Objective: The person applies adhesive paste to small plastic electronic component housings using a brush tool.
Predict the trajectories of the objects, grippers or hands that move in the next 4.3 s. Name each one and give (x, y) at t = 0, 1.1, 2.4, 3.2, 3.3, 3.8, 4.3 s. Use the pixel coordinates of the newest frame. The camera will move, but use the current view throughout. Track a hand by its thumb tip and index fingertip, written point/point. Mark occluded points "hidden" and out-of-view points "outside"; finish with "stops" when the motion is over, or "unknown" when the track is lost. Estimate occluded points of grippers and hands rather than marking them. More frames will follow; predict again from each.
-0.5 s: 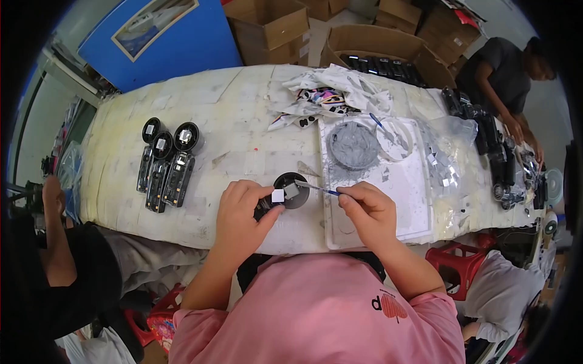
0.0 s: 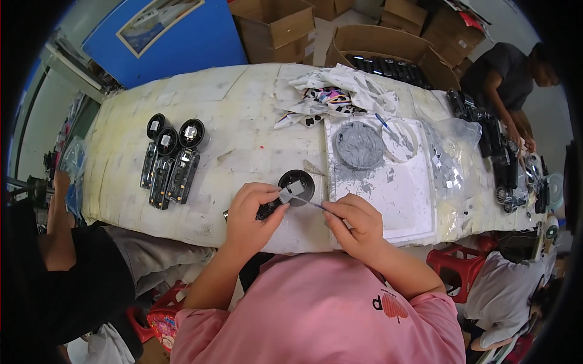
small white square chip: (285, 195) hidden (298, 188) stops
blue-handled brush tool: (312, 204) (354, 187) (379, 160) (380, 164) stops
left hand: (284, 207)/(274, 197) (296, 196)/(298, 187) (281, 208)/(279, 194) (213, 231)/(216, 233) (228, 222)/(233, 224) (247, 201)/(248, 197) (193, 254)/(202, 245)
right hand: (329, 214)/(325, 205) (364, 200)/(365, 190) (388, 178)/(385, 169) (386, 180)/(385, 164) (387, 186)/(385, 171) (433, 202)/(432, 191) (380, 188)/(375, 179)

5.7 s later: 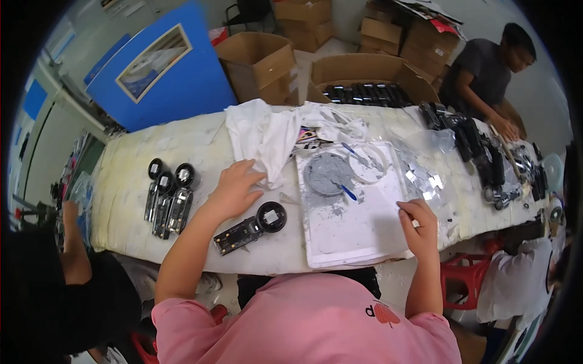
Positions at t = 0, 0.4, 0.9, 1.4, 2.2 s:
black plastic housing with round head: (250, 229) (250, 229) (250, 229) (253, 224) (193, 204)
small white square chip: (271, 217) (271, 217) (271, 217) (270, 216) (195, 189)
black plastic housing with round head: (430, 116) (430, 116) (427, 116) (441, 110) (386, 193)
left hand: (257, 195)/(262, 176) (248, 201)/(249, 180) (245, 218)/(243, 200) (256, 236)/(240, 199) (203, 211)/(179, 195)
right hand: (401, 213)/(398, 206) (442, 183)/(442, 180) (434, 117)/(438, 114) (435, 117)/(448, 100) (372, 217)/(389, 185)

